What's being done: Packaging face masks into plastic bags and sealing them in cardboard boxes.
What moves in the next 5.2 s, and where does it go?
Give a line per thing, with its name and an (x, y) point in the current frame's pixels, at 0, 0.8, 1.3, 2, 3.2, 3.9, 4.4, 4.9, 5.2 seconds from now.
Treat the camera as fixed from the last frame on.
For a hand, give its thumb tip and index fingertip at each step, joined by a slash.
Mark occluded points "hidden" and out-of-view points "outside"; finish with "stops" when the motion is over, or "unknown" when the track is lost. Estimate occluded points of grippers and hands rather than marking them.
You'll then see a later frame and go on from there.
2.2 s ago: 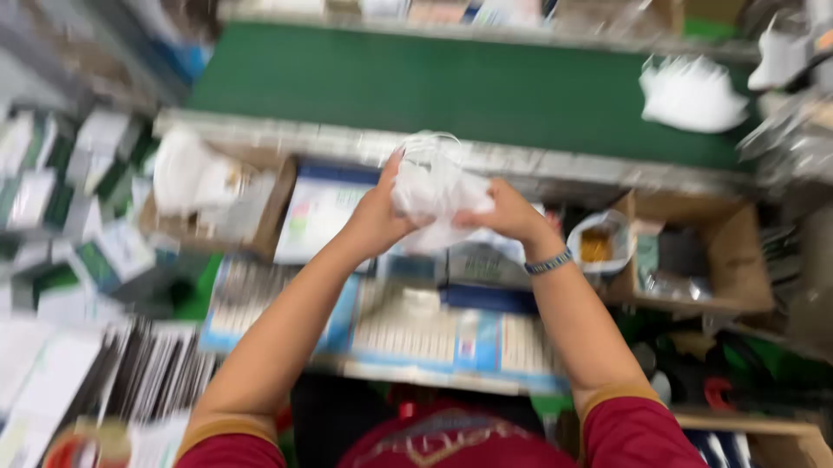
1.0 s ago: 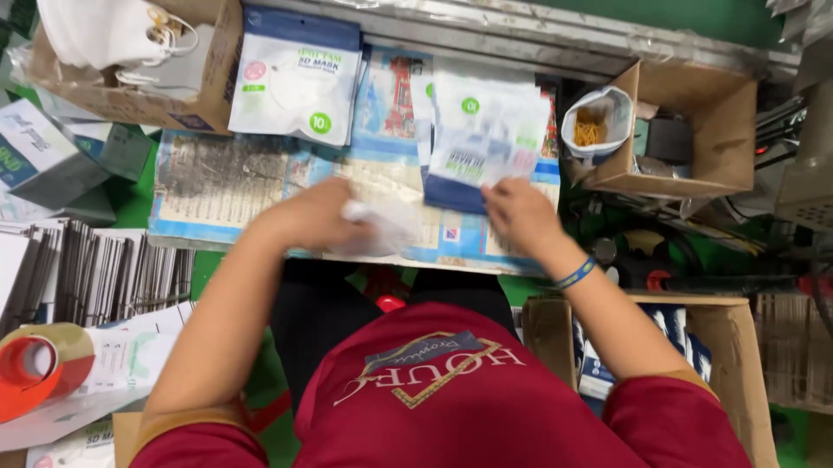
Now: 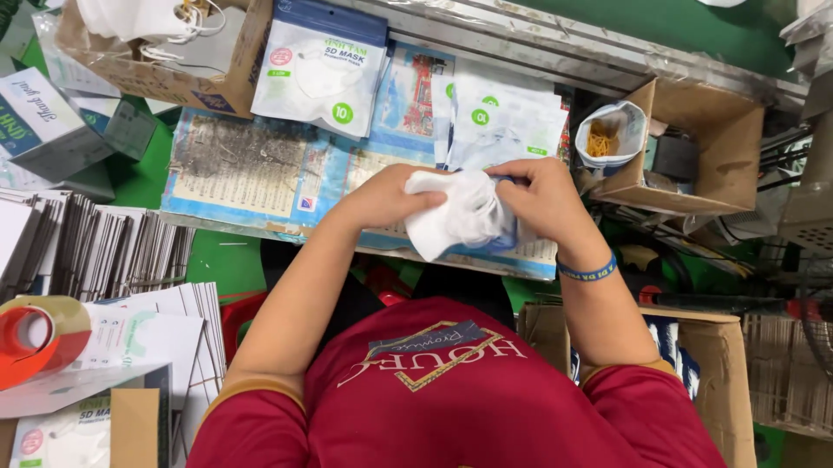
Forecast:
stack of white face masks: (453, 212) (411, 216) hidden hidden hidden hidden hidden hidden hidden
white and blue plastic mask bag: (505, 175) (466, 187) (462, 316) (448, 259) (304, 43) (299, 52) stops
left hand: (441, 202)/(452, 183) (423, 210)/(434, 200) (454, 327)/(469, 322) (419, 265)/(407, 252) (341, 52)/(340, 15) (277, 153)/(275, 162) (271, 173)/(267, 179) (308, 177)/(302, 189) (279, 184)/(280, 182)
right hand: (500, 188)/(487, 177) (431, 223)/(432, 186) (446, 303)/(431, 254) (466, 245)/(468, 241) (509, 183)/(538, 156) (490, 167)/(527, 136) unknown

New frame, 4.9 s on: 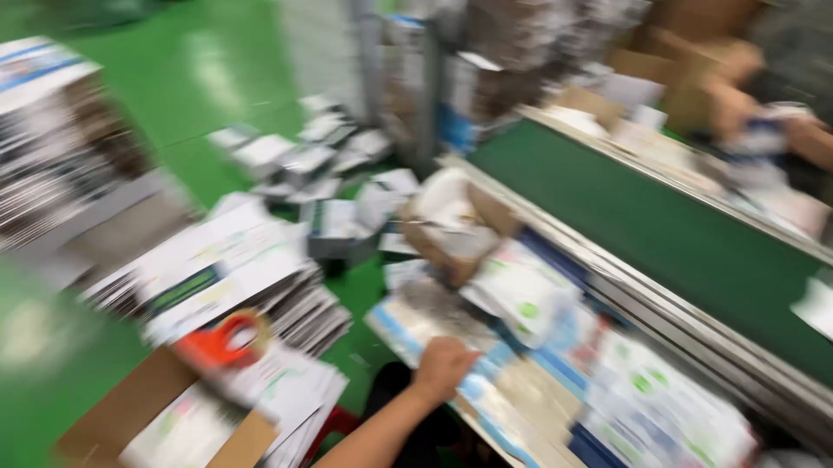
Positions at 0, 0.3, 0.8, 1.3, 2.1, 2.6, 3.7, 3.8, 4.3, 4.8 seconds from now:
stack of white face masks: (816, 309) (816, 309) (816, 309) (711, 224) (693, 227) (692, 254) (556, 408) (556, 424) outside outside
white and blue plastic mask bag: (657, 409) (657, 409) (657, 409) (657, 409) (657, 409) (657, 409) (657, 409) (657, 409) (634, 395) (636, 392)
left hand: (468, 354)/(457, 361) (443, 350)/(443, 348) (436, 352)/(423, 368) (450, 354)/(434, 368) (636, 226)/(607, 213) (664, 268)/(636, 199) (513, 406)/(525, 366) (524, 418)/(537, 398) outside/(584, 425) outside
right hand: (619, 428)/(665, 409) (640, 444)/(705, 438) (728, 351)/(810, 331) (687, 254)/(724, 252) (677, 248)/(706, 238) (739, 253)/(733, 242) (536, 427)/(533, 406) (543, 442)/(539, 408) (612, 445)/(615, 439) (617, 450)/(621, 446)

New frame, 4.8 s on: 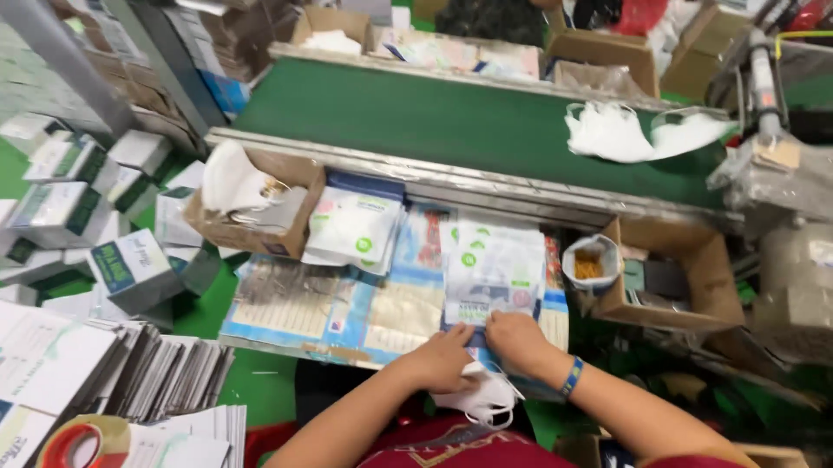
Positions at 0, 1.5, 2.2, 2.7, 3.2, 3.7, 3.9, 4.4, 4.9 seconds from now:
stack of white face masks: (479, 394) (452, 342) (417, 329) hidden hidden hidden hidden hidden hidden
white and blue plastic mask bag: (492, 286) (502, 299) (478, 323) (452, 438) (473, 380) (407, 271) (379, 204) (389, 215) (402, 278)
stack of filled mask bags: (357, 231) (357, 231) (357, 231) (357, 231) (357, 231) (357, 231) (357, 231) (371, 224) (387, 295)
left hand: (475, 392)/(471, 368) (441, 332)/(450, 312) (439, 326)/(444, 314) (458, 464)/(459, 457) (443, 370)/(438, 351) (392, 241)/(373, 227) (377, 196)/(362, 171) (385, 228)/(366, 193) (375, 329)/(336, 270)
right hand: (494, 339)/(497, 334) (482, 318)/(471, 307) (434, 366)/(435, 324) (446, 449)/(423, 389) (468, 368)/(489, 369) (439, 224)/(455, 246) (403, 181)/(410, 188) (396, 219)/(399, 206) (401, 300)/(396, 269)

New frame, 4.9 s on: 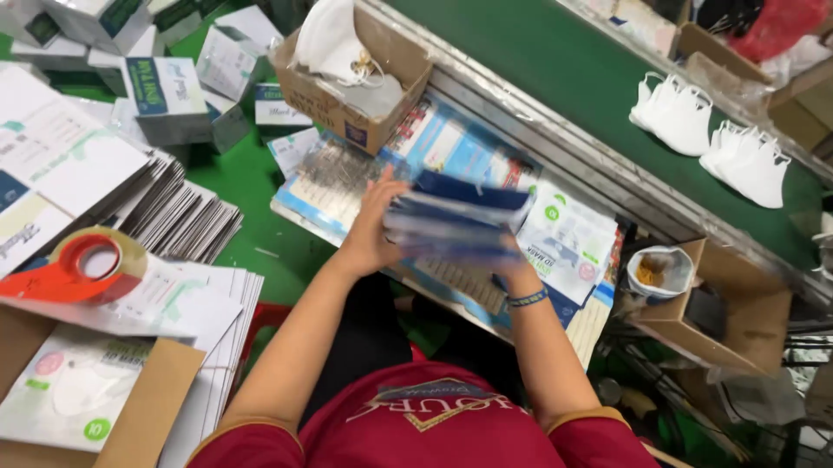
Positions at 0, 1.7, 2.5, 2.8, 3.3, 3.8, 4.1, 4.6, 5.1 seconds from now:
stack of filled mask bags: (456, 224) outside hidden hidden hidden hidden hidden hidden hidden
white printed cardboard box: (85, 390) (85, 390) outside outside outside outside outside outside outside
orange tape dispenser: (81, 268) (81, 268) (81, 268) (81, 268) (81, 268) (81, 268) (81, 268) (37, 258) (40, 352)
left hand: (414, 250)/(396, 176) outside (128, 460)/(72, 430) outside/(36, 467) outside outside outside outside outside
right hand: (452, 231)/(454, 197) (488, 260)/(451, 221) (46, 438)/outside (32, 423)/(48, 398) (26, 392)/outside (64, 418)/outside (51, 395)/(3, 367) (59, 290)/(71, 263) (6, 361)/(45, 346)

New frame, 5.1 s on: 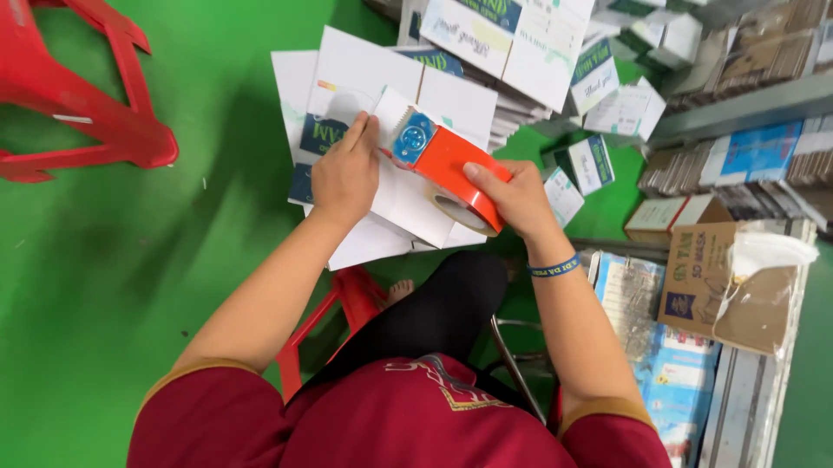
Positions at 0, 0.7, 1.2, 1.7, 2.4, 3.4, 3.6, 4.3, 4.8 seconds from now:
white printed cardboard box: (419, 175) (406, 189) (399, 183) (402, 177) (418, 179) (410, 160) (409, 159) (407, 283) hidden
orange tape dispenser: (449, 172) (444, 191) (435, 185) (428, 182) (523, 229) (480, 127) stops
white printed cardboard box: (508, 42) (508, 42) (508, 42) (508, 42) (508, 42) (508, 42) (508, 42) (508, 42) (518, 13)
left hand: (374, 154)/(374, 121) (393, 141)/(401, 155) (342, 116)/(341, 135) (348, 145)/(328, 120) (374, 134)/(350, 91) (374, 149)/(376, 104) (349, 134)/(341, 95) (345, 221)/(350, 222) (540, 58)/(539, 15)
right hand: (468, 175)/(466, 182) (468, 193)/(466, 195) (441, 178)/(467, 199) (424, 170)/(462, 195) (526, 225)/(538, 232) (409, 142)/(427, 113) (380, 174)/(420, 125) (440, 280)/(422, 269) outside

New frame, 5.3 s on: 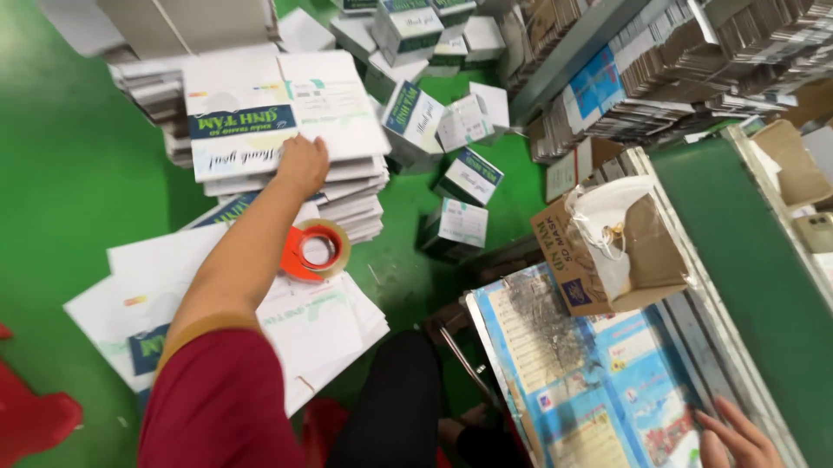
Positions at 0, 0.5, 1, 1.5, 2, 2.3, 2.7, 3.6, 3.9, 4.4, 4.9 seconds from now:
orange tape dispenser: (312, 251) (312, 251) (312, 251) (312, 251) (312, 251) (312, 251) (312, 251) (390, 235) (316, 335) (316, 345) (278, 373)
white printed cardboard box: (286, 114) (242, 368) (253, 373) (260, 410) (262, 385) (237, 406) (255, 402) (239, 375) (235, 376) (201, 418) (227, 432)
left hand: (323, 164)/(314, 139) (214, 395)/(252, 374) outside/(246, 466) outside/(172, 454) outside/(236, 426) (233, 429)/(166, 414) (184, 422)/(152, 373) (169, 393)/(159, 362) (179, 379)/(170, 345) (170, 377)/(205, 385) (102, 399)/(128, 403)
right hand: (712, 431)/(709, 417) (375, 409)/(363, 369) (323, 373)/(323, 345) (301, 359)/(308, 331) (299, 347)/(286, 352) (285, 427)/(285, 353) (277, 425)/(290, 367) (398, 246)/(385, 243) (335, 353)/(345, 340) (328, 367)/(331, 352) (280, 404)/(308, 392)

